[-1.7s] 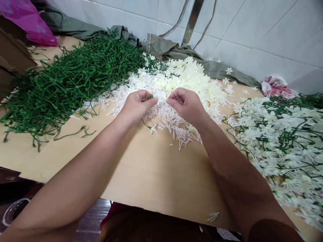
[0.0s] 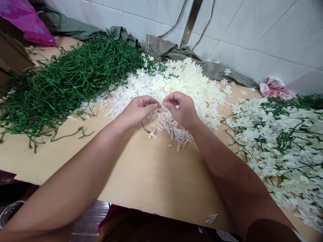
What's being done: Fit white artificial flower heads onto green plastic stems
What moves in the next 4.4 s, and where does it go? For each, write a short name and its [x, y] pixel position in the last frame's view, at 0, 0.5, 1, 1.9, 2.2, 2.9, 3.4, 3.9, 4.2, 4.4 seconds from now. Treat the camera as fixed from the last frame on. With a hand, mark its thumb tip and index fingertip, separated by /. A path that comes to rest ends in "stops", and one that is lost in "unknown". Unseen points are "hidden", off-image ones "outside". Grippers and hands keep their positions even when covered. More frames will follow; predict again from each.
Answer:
left hand: [159, 106]/[158, 108] [159, 105]/[156, 104] [158, 107]/[155, 106] [158, 108]/[153, 107] [159, 108]/[154, 107] [160, 109]/[154, 107] [162, 111]/[156, 111] [162, 113]/[157, 111] [162, 113]/[157, 111] [160, 110]/[157, 111]
right hand: [165, 103]/[165, 105] [156, 106]/[162, 101] [155, 109]/[159, 104] [158, 106]/[164, 110] [163, 105]/[167, 110] [162, 108]/[168, 108] [156, 112]/[162, 107] [157, 112]/[164, 115] [157, 109]/[166, 116] [161, 106]/[166, 114]

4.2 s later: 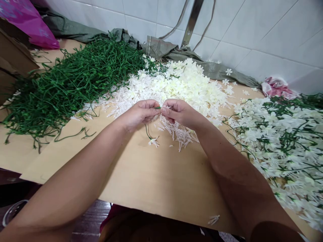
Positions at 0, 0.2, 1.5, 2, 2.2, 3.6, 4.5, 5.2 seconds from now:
green plastic stem with white flower: [146, 126] [147, 126] [148, 125] [149, 128] [150, 126] [148, 129] [155, 120] [149, 93]
white flower head: [162, 108] [162, 107] [162, 107] [163, 107] [165, 107] [165, 106] [171, 102] [159, 117]
left hand: [163, 113]/[158, 112] [161, 111]/[158, 112] [163, 106]/[152, 116] [162, 110]/[156, 118] [167, 108]/[156, 117] [164, 110]/[158, 117] [163, 106]/[164, 112] [148, 95]/[149, 99]
right hand: [159, 109]/[167, 116] [162, 106]/[168, 115] [158, 109]/[165, 115] [158, 111]/[166, 117] [164, 106]/[167, 115] [160, 107]/[168, 115] [169, 102]/[174, 106] [157, 130]/[165, 122]

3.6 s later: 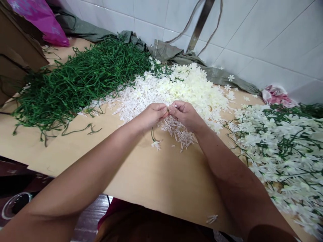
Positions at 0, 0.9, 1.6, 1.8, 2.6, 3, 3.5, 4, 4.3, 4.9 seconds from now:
green plastic stem with white flower: [152, 128] [159, 120] [155, 94] [155, 94] hidden hidden hidden hidden hidden hidden
white flower head: [170, 107] [176, 103] [163, 117] [162, 115] [287, 153] outside stops
left hand: [168, 110]/[163, 117] [168, 107]/[168, 112] [154, 96]/[155, 100] [154, 95]/[155, 99] [170, 107]/[172, 105] [170, 109]/[174, 108] [170, 111]/[173, 109] [170, 112]/[173, 110] [171, 114]/[175, 112] [171, 114]/[174, 112]
right hand: [165, 108]/[172, 115] [174, 104]/[179, 108] [162, 129]/[169, 122] [159, 121]/[169, 119] unknown

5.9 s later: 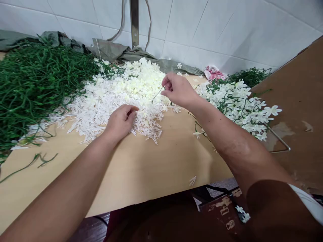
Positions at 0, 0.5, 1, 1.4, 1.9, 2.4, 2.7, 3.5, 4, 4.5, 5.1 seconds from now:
green plastic stem: [158, 94] [185, 71] [235, 79] hidden hidden hidden hidden hidden hidden hidden hidden
white flower head: hidden hidden hidden hidden hidden [135, 102] [145, 105] [142, 105] [144, 107] stops
left hand: [135, 113]/[137, 111] [135, 114]/[138, 111] [138, 115]/[139, 112] [140, 115]/[140, 110] [135, 110]/[136, 108] [138, 104]/[138, 100] [144, 108]/[144, 104] [146, 110]/[145, 102] [145, 111]/[145, 102] [146, 112]/[145, 103] [148, 112]/[148, 103]
right hand: [164, 93]/[162, 88] [188, 66]/[190, 67] [203, 91]/[205, 88] [153, 108]/[152, 110] [155, 115]/[155, 113] [154, 104]/[154, 102] [149, 104]/[151, 102] [148, 107]/[149, 108] [148, 107]/[150, 107] [147, 108]/[149, 107] [147, 109]/[150, 109]

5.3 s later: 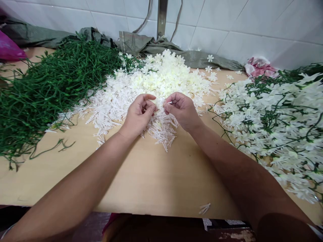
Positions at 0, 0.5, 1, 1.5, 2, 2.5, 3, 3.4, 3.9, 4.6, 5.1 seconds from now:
white flower head: [161, 105] [160, 108] [158, 110] [161, 110] [162, 108] [164, 108] [160, 108] [160, 108] [160, 109] [156, 113] [155, 112]
green plastic stem: hidden hidden hidden hidden outside [149, 115] [150, 117] [148, 126] [145, 131] stops
left hand: [156, 106]/[156, 100] [157, 111]/[155, 111] [155, 113]/[156, 114] [92, 90]/[99, 90] [37, 2]/[49, 20] [153, 117]/[157, 113] [147, 106]/[152, 112] [152, 110]/[154, 122] [154, 113]/[146, 125] [158, 108]/[147, 123] [159, 110]/[149, 124]
right hand: [162, 105]/[167, 105] [150, 119]/[159, 104] [155, 112]/[163, 112] [156, 112]/[163, 116] [156, 110]/[161, 111] [157, 107]/[166, 108] [154, 108]/[162, 111] [155, 107]/[164, 112] [154, 108]/[166, 113] [152, 112]/[164, 117] [150, 115]/[162, 117]

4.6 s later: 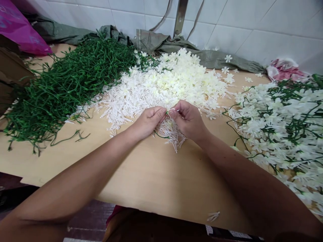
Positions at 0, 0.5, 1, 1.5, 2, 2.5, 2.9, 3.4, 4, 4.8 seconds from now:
white flower head: [170, 112] [170, 111] [171, 112] [171, 111] [178, 105] [179, 109] [159, 115] [133, 125] [140, 131] [149, 138]
green plastic stem: [157, 130] [157, 131] [157, 132] [158, 132] [163, 116] [160, 123] [145, 104] [130, 92] [158, 105] [158, 118]
left hand: [173, 107]/[160, 121] [174, 109]/[161, 123] [174, 110]/[161, 124] [177, 110]/[163, 123] [171, 104]/[173, 122] [172, 119]/[176, 124] [147, 99]/[151, 88] [148, 94]/[148, 97] [166, 106]/[165, 106] [168, 111]/[168, 115]
right hand: [166, 111]/[177, 117] [165, 114]/[176, 117] [168, 115]/[175, 117] [166, 117]/[176, 117] [176, 107]/[181, 107] [180, 109]/[178, 114] [167, 115]/[165, 112] [159, 131]/[160, 134] [176, 110]/[180, 112] [168, 102]/[176, 104]

